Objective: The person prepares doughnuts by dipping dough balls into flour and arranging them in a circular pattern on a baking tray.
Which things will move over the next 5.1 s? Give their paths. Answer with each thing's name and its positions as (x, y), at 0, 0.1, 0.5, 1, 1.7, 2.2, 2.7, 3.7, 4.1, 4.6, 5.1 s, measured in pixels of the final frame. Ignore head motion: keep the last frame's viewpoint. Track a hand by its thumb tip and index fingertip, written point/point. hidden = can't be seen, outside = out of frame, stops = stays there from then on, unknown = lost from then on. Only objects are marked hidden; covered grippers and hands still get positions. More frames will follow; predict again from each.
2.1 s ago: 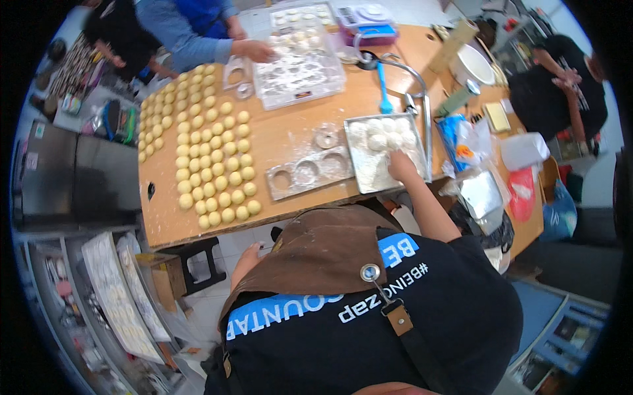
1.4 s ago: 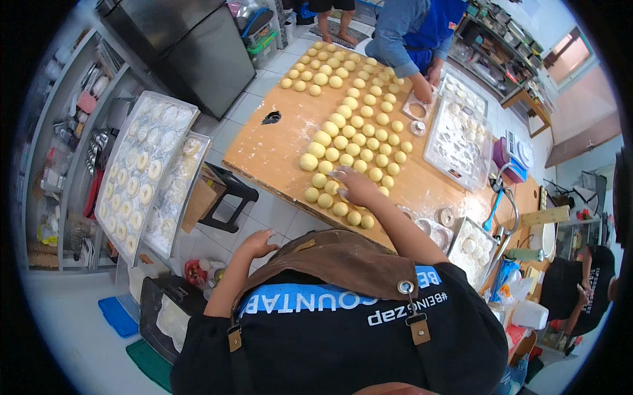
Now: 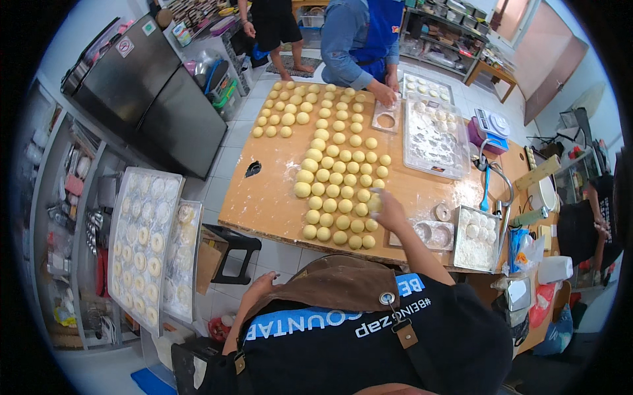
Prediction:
dough ball: (375, 202) (408, 207) (471, 234) (476, 241) (487, 244) (487, 244) (487, 244) (487, 244) (487, 244) (472, 238) (468, 225)
left hand: (282, 286)/(277, 277) (283, 285)/(278, 277) (323, 278)/(315, 265) (359, 288)/(351, 280) (371, 288)/(361, 279) (369, 291)/(361, 282) (359, 291)/(355, 285) (375, 301)/(364, 287) stops
right hand: (374, 215)/(374, 193) (405, 216)/(410, 196) (461, 240)/(468, 227) (463, 249)/(469, 236) (457, 258)/(460, 249) (469, 241)/(470, 234) (466, 241)/(462, 232) (464, 255)/(465, 244) (465, 245)/(466, 238) (452, 244)/(447, 235) (451, 233)/(448, 224)

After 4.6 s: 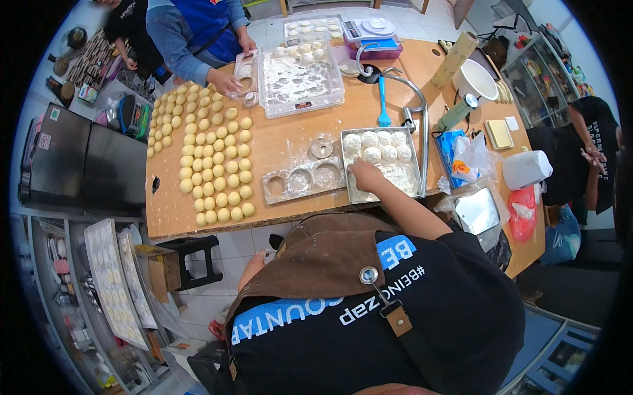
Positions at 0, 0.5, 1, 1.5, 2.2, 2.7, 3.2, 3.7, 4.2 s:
dough ball: (354, 169) (350, 154) stops
left hand: (278, 264)/(270, 253) (276, 266)/(267, 254) (278, 262)/(269, 249) (277, 265)/(267, 253) (274, 261)/(267, 250) (248, 266)/(243, 256) (218, 269)/(213, 262) (218, 292)/(216, 287) (213, 289)/(209, 283)
right hand: (361, 179)/(352, 171) (356, 167)/(350, 158) (358, 179)/(352, 170) (362, 174)/(354, 166) (368, 174)/(363, 174) (366, 158)/(361, 145) (270, 166)/(263, 150) (198, 186)/(193, 187) (199, 190)/(188, 186)

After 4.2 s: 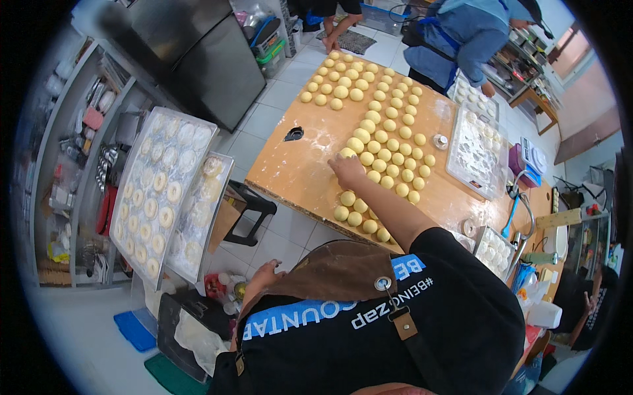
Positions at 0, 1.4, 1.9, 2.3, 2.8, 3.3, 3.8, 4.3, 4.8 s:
dough ball: (337, 164) (485, 262) (485, 262) (485, 262) (471, 259) (468, 256) (468, 256) (489, 267) (491, 265)
right hand: (343, 177)/(332, 163) (476, 275)/(486, 263) (475, 270)/(476, 265) (481, 262)/(482, 252) (465, 271)/(465, 255) (465, 274)/(470, 266) (474, 259)/(475, 250) (482, 275)/(483, 264) (487, 273)/(490, 263)

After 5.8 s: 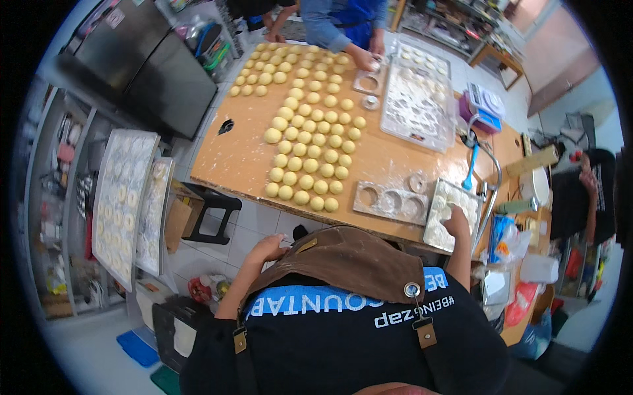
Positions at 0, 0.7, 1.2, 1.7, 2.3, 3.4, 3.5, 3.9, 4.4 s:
dough ball: (272, 135) (276, 134) (279, 130) (337, 144) (445, 225) (442, 223) (442, 223) (449, 226) (452, 240)
left hand: (289, 247)/(285, 238) (241, 265)/(236, 259) (240, 263)/(236, 256) (244, 238)/(242, 229) unknown
right hand: (445, 223)/(448, 206) (284, 144)/(274, 133) (284, 143)/(274, 132) (331, 150)/(340, 138) (443, 234)/(451, 222) (448, 231)/(446, 222) (445, 232)/(444, 223) (449, 237)/(447, 225) (454, 246)/(451, 234)

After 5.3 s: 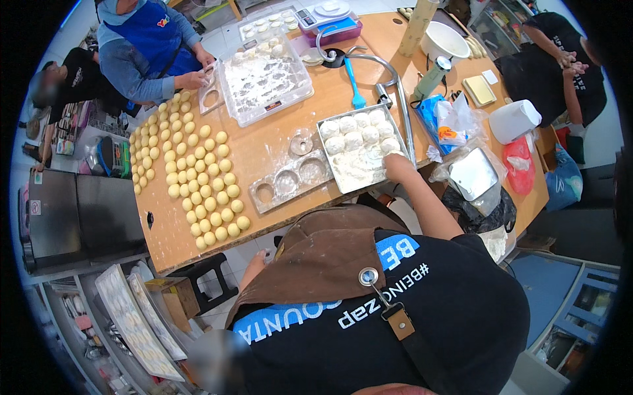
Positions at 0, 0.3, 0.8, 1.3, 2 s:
left hand: (278, 262)/(268, 251) (277, 260)/(270, 251) (274, 261)/(267, 254) (253, 270)/(247, 264) (251, 315)/(246, 314)
right hand: (391, 172)/(388, 170) (375, 176)/(371, 171) (362, 164)/(358, 157) (278, 176)/(268, 162) (186, 191)/(178, 192)

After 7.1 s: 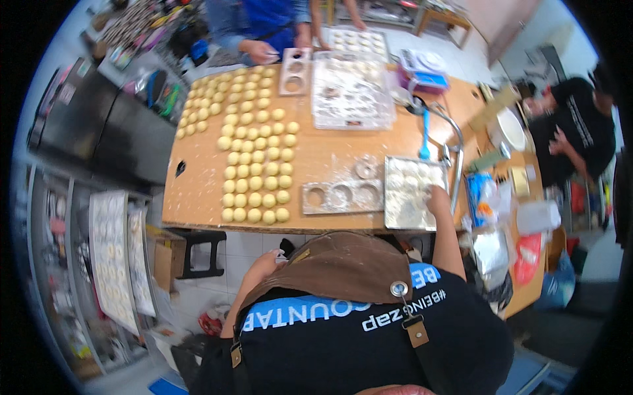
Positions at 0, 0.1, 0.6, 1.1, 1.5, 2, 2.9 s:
dough ball: (225, 143) (225, 143) (225, 143) (230, 146) (226, 141) (276, 158) (408, 201)
left hand: (287, 264)/(281, 255) (282, 264)/(276, 254) (239, 261)/(234, 253) unknown
right hand: (428, 200)/(428, 189) (429, 192)/(427, 182) (267, 206)/(251, 197) (237, 151)/(228, 147) (230, 149)/(220, 144) (275, 170)/(274, 149) (387, 215)/(384, 203)

